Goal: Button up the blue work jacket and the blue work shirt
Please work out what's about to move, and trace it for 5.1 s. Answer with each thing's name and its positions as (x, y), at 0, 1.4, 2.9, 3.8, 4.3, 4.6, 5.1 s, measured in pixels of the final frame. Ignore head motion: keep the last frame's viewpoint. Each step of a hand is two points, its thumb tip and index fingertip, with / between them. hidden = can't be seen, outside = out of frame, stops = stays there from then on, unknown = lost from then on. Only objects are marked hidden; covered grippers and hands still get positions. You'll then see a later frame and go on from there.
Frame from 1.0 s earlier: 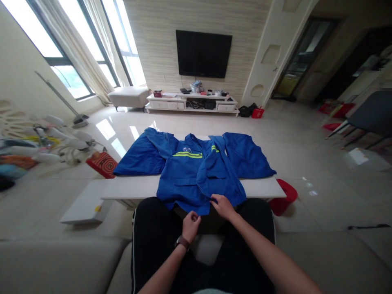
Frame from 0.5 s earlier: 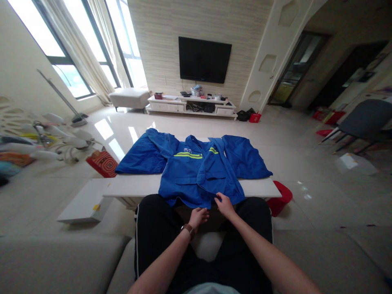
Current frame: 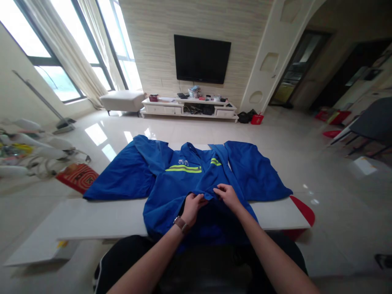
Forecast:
left hand: (205, 195)/(203, 197) (211, 196)/(209, 196) (209, 194)/(209, 197) (212, 196)/(209, 199) stops
right hand: (213, 190)/(217, 195) (209, 193)/(214, 197) (211, 194)/(208, 192) (211, 196)/(208, 194) (210, 194)/(210, 195) (212, 192)/(212, 195) (211, 191)/(214, 192)

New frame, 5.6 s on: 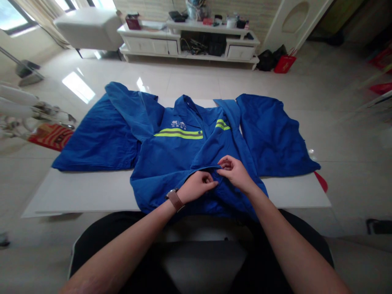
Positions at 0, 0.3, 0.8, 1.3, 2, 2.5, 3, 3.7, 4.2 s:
blue work jacket with reflective stripes: (200, 155) (199, 156) (195, 163) (197, 164) (197, 163) (195, 163) (195, 163) (188, 160) (192, 159)
left hand: (220, 186)/(212, 188) (192, 192)/(182, 186) (176, 246)/(169, 236) (203, 191)/(209, 181) (212, 201)/(221, 200) (212, 202)/(218, 202) (201, 232)/(200, 223) (204, 198)/(206, 193) (212, 190)/(208, 187)
right hand: (216, 172)/(219, 165) (212, 182)/(215, 174) (201, 234)/(198, 222) (208, 178)/(205, 173) (231, 165)/(227, 155) (213, 144)/(215, 141) unknown

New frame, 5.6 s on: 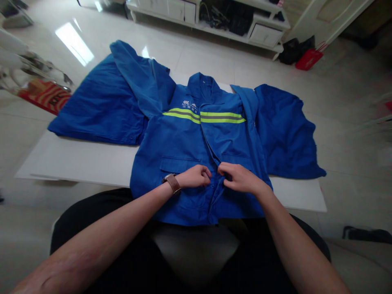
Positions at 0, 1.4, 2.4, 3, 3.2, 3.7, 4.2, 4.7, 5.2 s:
left hand: (208, 183)/(212, 179) (208, 187)/(213, 182) (208, 185)/(212, 184) (210, 182)/(210, 173) (212, 179)/(210, 177) (211, 182)/(209, 187) (212, 182)/(210, 186) (215, 183)/(212, 189) (213, 182)/(212, 185)
right hand: (227, 180)/(222, 180) (219, 180)/(216, 175) (218, 181)/(217, 182) (215, 182)/(214, 182) (215, 181)/(215, 181) (215, 182)/(214, 183) (216, 183)/(216, 185) (218, 181)/(216, 183) (217, 176)/(215, 180)

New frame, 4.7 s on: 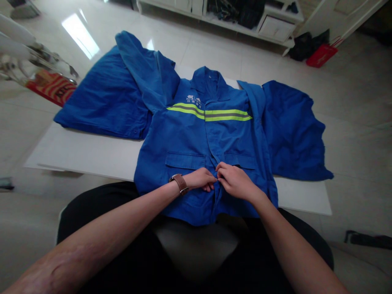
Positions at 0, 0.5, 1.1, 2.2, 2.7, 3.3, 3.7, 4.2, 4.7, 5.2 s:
left hand: (218, 180)/(214, 186) (216, 179)/(215, 182) (216, 181)/(213, 184) (196, 211)/(200, 208) (209, 190)/(199, 194) (214, 171)/(219, 168) (208, 167)/(211, 161) (212, 162)/(213, 161) (213, 164)/(214, 164) (214, 159)/(213, 162)
right hand: (221, 178)/(219, 181) (220, 174)/(218, 177) (220, 175)/(218, 177) (223, 176)/(222, 174) (221, 185)/(221, 183) (218, 173)/(221, 174) (221, 168)/(220, 165) (221, 168)/(219, 165) (217, 166)/(215, 164) (217, 166)/(210, 163)

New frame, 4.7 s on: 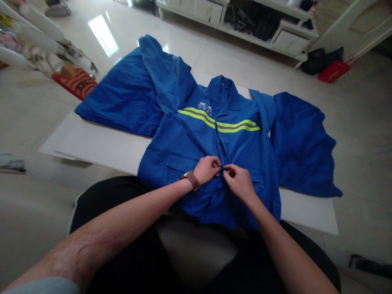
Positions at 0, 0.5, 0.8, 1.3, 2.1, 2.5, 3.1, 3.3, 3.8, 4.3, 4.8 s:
left hand: (220, 169)/(222, 169) (221, 164)/(220, 167) (220, 164)/(219, 166) stops

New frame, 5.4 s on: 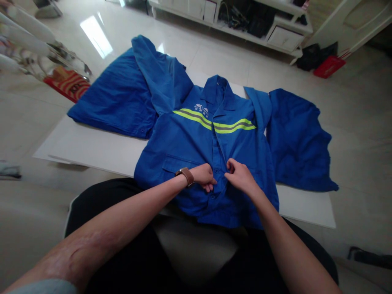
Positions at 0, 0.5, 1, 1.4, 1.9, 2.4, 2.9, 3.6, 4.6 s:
left hand: (217, 184)/(213, 186) (216, 194)/(209, 195) (208, 168)/(211, 153) (205, 175)/(208, 158) (206, 179)/(213, 163) (210, 164)/(213, 160) (212, 160)/(216, 160) (211, 160)/(214, 162) (211, 162)/(210, 163)
right hand: (227, 174)/(227, 170) (223, 175)/(226, 179) (226, 171)/(217, 158) (221, 182)/(216, 168) (220, 167)/(216, 164) (226, 164)/(220, 160) (224, 166)/(218, 160) (218, 170)/(214, 161) (219, 170)/(216, 163)

